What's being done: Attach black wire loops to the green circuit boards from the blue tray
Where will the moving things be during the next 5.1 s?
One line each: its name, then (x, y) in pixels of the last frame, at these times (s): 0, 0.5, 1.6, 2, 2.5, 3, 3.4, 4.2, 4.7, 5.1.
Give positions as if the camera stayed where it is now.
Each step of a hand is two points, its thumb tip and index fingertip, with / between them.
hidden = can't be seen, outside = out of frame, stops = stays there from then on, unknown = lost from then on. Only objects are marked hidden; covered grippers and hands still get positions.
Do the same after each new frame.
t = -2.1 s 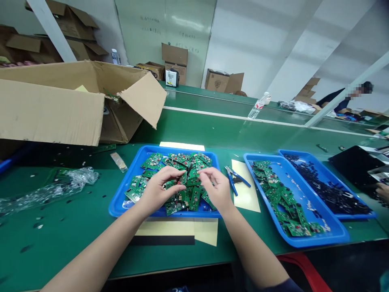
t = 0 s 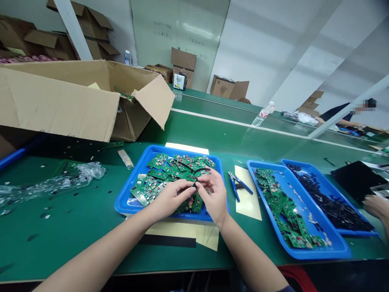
green circuit board: (191, 191) (200, 183) hidden hidden hidden hidden hidden hidden hidden hidden
green circuit board: hidden hidden hidden (176, 179) (181, 176) (178, 181) (177, 181) (184, 199) (184, 201) (185, 202)
thin black adhesive strip: (197, 183) (208, 166) (240, 148) (195, 163) (199, 166) (192, 181) (196, 180) (195, 187) (197, 192) (197, 192)
left hand: (195, 189)/(197, 197) (184, 181)/(190, 182) (154, 167)/(159, 169) (174, 175)/(182, 176) (184, 173)/(188, 169) (191, 186)/(185, 191) (191, 184)/(186, 188) (193, 190)/(200, 192) (195, 193)/(198, 200) (195, 193)/(198, 202)
right hand: (198, 184)/(205, 170) (206, 176)/(209, 164) (239, 163)/(247, 149) (187, 182)/(197, 162) (191, 186)/(201, 166) (197, 188)/(188, 182) (193, 190)/(198, 169) (197, 191)/(194, 196) stops

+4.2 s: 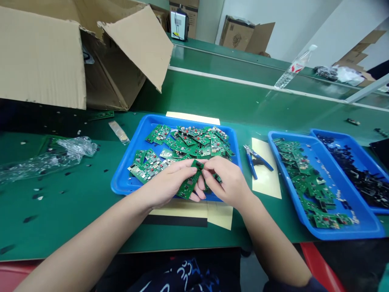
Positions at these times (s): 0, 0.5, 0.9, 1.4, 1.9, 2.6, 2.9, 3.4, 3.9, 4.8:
green circuit board: (190, 181) (190, 184) (191, 185) (189, 178) (190, 178) (202, 170) (203, 169) (203, 168) (205, 167) (197, 174)
thin black adhesive strip: (204, 166) (206, 172) (207, 172) (201, 161) (202, 159) (213, 157) (214, 157) (209, 172) (212, 174) (202, 161)
left hand: (202, 171)/(210, 172) (204, 174)/(208, 183) (204, 174)/(209, 185) (198, 163)/(204, 182) (200, 164)/(204, 185) (203, 175)/(213, 151) (205, 177)/(211, 156) (193, 164)/(211, 155) (205, 178)/(213, 156) (205, 171)/(208, 156)
right hand: (207, 172)/(203, 178) (206, 174)/(204, 180) (206, 173)/(204, 180) (206, 169)/(208, 159) (210, 164)/(209, 169) (213, 164)/(212, 166) (216, 167)/(213, 172) (208, 171)/(208, 180) (211, 173)/(215, 181) (206, 172)/(205, 169)

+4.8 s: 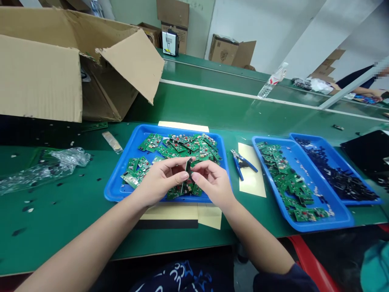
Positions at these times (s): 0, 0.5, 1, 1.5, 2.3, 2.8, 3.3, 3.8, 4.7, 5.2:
green circuit board: (185, 178) (186, 178) (194, 176) (196, 176) (192, 174) (189, 175) (190, 171) (190, 176) (188, 176) (186, 178)
thin black adhesive strip: (189, 166) (194, 164) (203, 165) (201, 165) (197, 168) (197, 173) (195, 173) (194, 168) stops
left hand: (191, 174)/(195, 161) (193, 177)/(198, 165) (197, 187)/(199, 174) (194, 187)/(201, 172) (192, 180)/(197, 168) (183, 171)/(194, 166) (190, 175)/(192, 164) (193, 178)/(196, 169) (189, 177)/(197, 169) (190, 176)/(196, 182)
right hand: (192, 175)/(192, 173) (198, 170)/(198, 172) (211, 163)/(209, 159) (201, 167)/(203, 170) (202, 177)/(198, 167) (197, 174)/(198, 179) (194, 174)/(197, 182) (193, 172)/(197, 178) stops

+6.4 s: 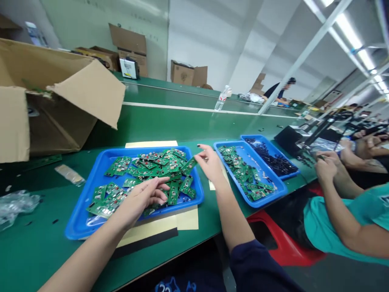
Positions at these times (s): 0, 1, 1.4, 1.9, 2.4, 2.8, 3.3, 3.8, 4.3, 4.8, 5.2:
green circuit board: hidden hidden hidden hidden hidden hidden hidden hidden (158, 185) (150, 181) (149, 208)
thin black adhesive strip: hidden hidden hidden hidden (144, 254) (149, 251) (246, 175) (185, 172) (175, 174) (182, 181) (170, 188)
left hand: (162, 178)/(169, 180) (163, 181)/(168, 183) (159, 188)/(165, 184) (97, 270)/(83, 268) (95, 277)/(90, 263) (97, 276)/(97, 265) (91, 273)/(103, 265) (136, 217)/(145, 205) (151, 188)/(156, 184) (148, 183)/(142, 190) (162, 189)/(161, 195)
right hand: (198, 156)/(199, 147) (213, 167)/(211, 168) (212, 169)/(215, 169) (193, 191)/(192, 192) (111, 264)/(102, 265) (108, 265)/(103, 274) (252, 171)/(251, 171) (182, 171)/(184, 168) (173, 183)/(175, 172) (182, 177)/(179, 175) (173, 191)/(164, 177)

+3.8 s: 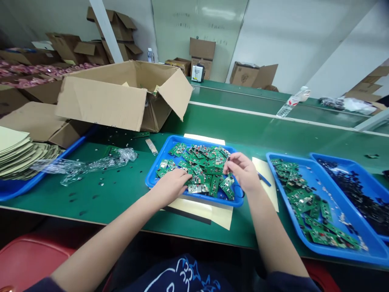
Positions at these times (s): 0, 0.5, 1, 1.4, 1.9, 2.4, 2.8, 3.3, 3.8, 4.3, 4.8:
green circuit board: hidden (205, 168) (200, 162) (195, 182) (196, 185) (198, 188) (198, 188) (199, 186) (199, 182) (201, 189) (197, 172)
thin black adhesive strip: (230, 166) (219, 164) (225, 173) (213, 175) (211, 177) (211, 180) (211, 181) (211, 179) (209, 175) (215, 174) (209, 158)
left hand: (183, 186)/(190, 181) (199, 168)/(202, 167) (199, 163)/(193, 167) (208, 172)/(206, 177) (205, 174)/(204, 186) (204, 179)/(208, 184) (203, 178)/(207, 186) (204, 174)/(205, 187) (204, 169)/(204, 186) (209, 176)/(211, 193) (200, 165)/(209, 171)
right hand: (229, 163)/(231, 161) (217, 171)/(221, 163) (228, 168)/(226, 165) (217, 178)/(213, 162) (214, 179)/(209, 162) (211, 181)/(204, 166) (210, 181)/(201, 168) (211, 179)/(206, 165) (213, 176)/(208, 176) (220, 174)/(216, 164) (223, 173)/(219, 171)

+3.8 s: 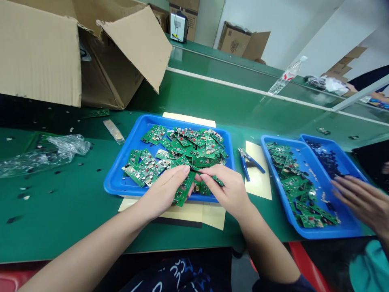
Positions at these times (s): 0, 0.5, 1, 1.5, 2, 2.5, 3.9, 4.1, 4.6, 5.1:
green circuit board: (184, 187) (188, 199) (182, 173) (195, 180) (183, 177) (190, 179) (195, 187) (197, 191) (202, 179) (202, 179)
thin black adhesive strip: (198, 171) (208, 171) (198, 150) (213, 164) (203, 159) (232, 217) (215, 186) (215, 184) (213, 158) (212, 161)
left hand: (192, 167)/(192, 192) (199, 180)/(203, 203) (185, 164)/(199, 169) (198, 182)/(206, 169) (176, 176)/(193, 167) (187, 179)/(196, 175) (202, 184)/(200, 177) (203, 188)/(202, 185) (200, 187)/(204, 174) (201, 183)/(203, 174)
right hand: (205, 177)/(197, 177) (215, 173)/(210, 161) (220, 174)/(214, 170) (209, 177)/(208, 183) (216, 165)/(217, 146) (206, 196)/(197, 200) (208, 172)/(204, 174) (212, 171)/(206, 173) (212, 175)/(211, 175) (212, 177)/(210, 184)

